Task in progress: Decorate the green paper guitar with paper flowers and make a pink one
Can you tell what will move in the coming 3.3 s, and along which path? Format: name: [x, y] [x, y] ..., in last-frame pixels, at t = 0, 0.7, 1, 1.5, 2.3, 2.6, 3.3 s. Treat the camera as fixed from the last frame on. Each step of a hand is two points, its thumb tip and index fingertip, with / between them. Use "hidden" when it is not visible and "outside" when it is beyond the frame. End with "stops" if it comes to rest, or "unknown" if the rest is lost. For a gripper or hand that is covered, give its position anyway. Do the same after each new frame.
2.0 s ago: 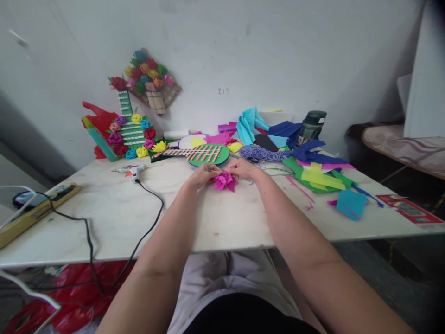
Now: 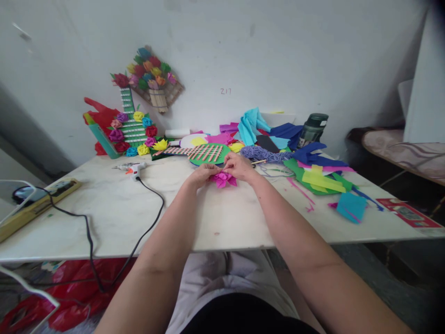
pink paper flower: [225, 179] [223, 174] [223, 173] [224, 173] [224, 175] [225, 176] [216, 170]
left hand: [223, 171]/[221, 173] [220, 164]/[220, 166] [214, 167]/[221, 164] [219, 168]/[223, 165] [220, 166]/[223, 167] [221, 166]/[221, 168] [213, 161]/[210, 166]
right hand: [224, 170]/[224, 171] [225, 166]/[224, 166] [226, 165]/[225, 165] [226, 165]/[226, 165] [226, 166]/[225, 166] [225, 166]/[225, 166] [220, 160]/[219, 155]

